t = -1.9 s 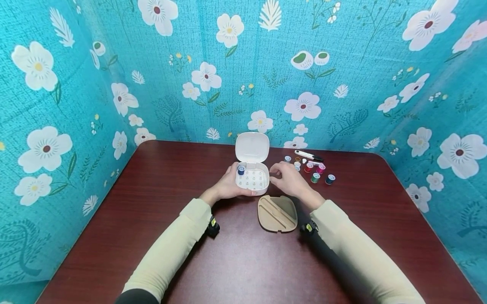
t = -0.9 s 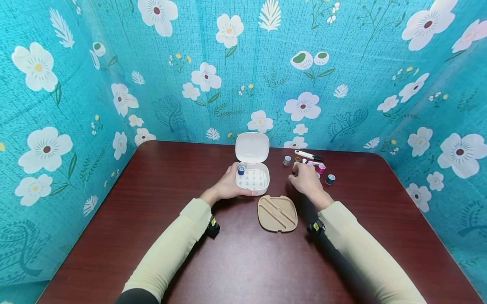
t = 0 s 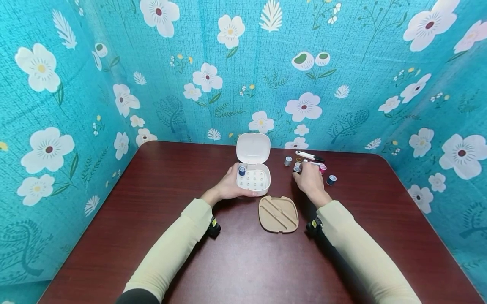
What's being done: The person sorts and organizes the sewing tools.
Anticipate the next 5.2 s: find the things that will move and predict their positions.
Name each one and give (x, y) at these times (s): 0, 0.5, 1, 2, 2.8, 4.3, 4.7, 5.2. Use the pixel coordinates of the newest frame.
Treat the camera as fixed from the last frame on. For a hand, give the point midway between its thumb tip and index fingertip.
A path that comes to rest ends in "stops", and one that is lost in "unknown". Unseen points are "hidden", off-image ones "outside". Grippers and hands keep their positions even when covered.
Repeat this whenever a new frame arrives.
black thread spool: (297, 169) (295, 172) (293, 174) (282, 175) (272, 169) (258, 168) (255, 168) (252, 170)
right hand: (301, 172) (300, 170) (298, 170) (289, 170) (279, 166) (263, 165) (260, 164) (257, 165)

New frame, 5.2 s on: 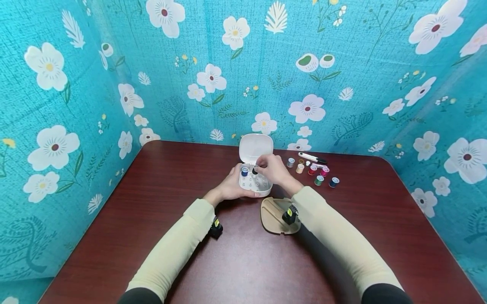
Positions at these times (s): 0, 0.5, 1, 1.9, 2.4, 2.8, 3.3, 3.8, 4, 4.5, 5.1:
right hand: (260, 166) (258, 168) (257, 169) (255, 170) (255, 172) (257, 171) (262, 173) (268, 174) (271, 175) (280, 178) (292, 184)

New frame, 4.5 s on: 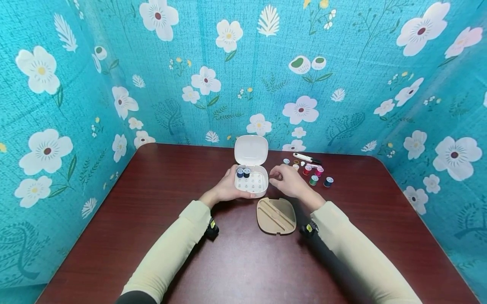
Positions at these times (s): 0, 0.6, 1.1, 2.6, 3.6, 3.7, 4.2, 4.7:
green thread spool: (314, 180) (314, 180) (314, 180) (314, 180) (309, 181) (308, 181) (299, 179) (292, 177)
right hand: (275, 178) (287, 184) (295, 187) (320, 180) (314, 177) (313, 177) (307, 174) (299, 172)

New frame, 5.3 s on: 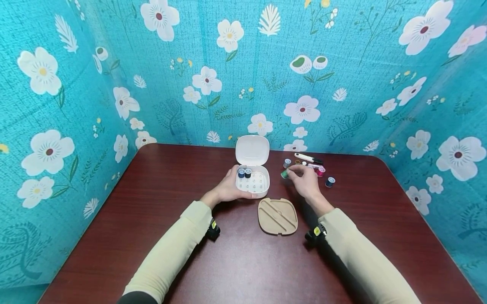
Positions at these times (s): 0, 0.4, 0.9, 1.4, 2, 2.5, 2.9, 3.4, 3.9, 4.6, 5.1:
green thread spool: (285, 174) (277, 172) (272, 171) (267, 170) (261, 170) (258, 170) stops
right hand: (292, 170) (285, 168) (279, 168) (274, 166) (267, 166) (264, 167) (262, 166) (260, 168) (259, 169) stops

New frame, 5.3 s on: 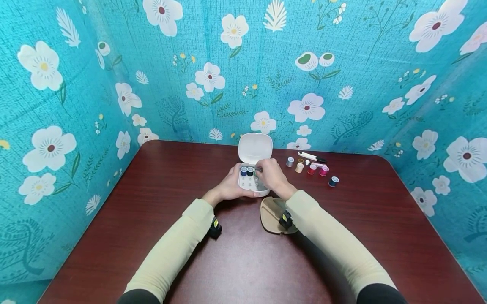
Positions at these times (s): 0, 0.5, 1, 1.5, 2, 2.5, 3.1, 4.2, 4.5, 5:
right hand: (259, 170) (259, 171) (260, 173) (262, 173) (268, 175) (273, 177) (284, 182) (324, 191) (336, 191) (343, 179)

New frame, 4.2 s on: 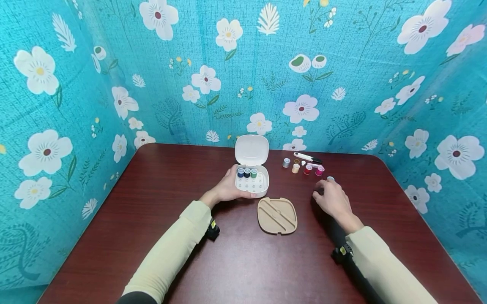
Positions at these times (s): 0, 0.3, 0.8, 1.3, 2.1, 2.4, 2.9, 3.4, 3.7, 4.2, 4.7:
dark teal thread spool: (330, 179) (330, 179) (330, 181) (328, 181) (314, 181) (309, 179) (301, 177) (296, 177) (292, 176) (288, 175) (282, 176)
right hand: (320, 190) (331, 191) (338, 179) (334, 177) (323, 176) (318, 175) (310, 173) (304, 172) (301, 172) (295, 171) (289, 173)

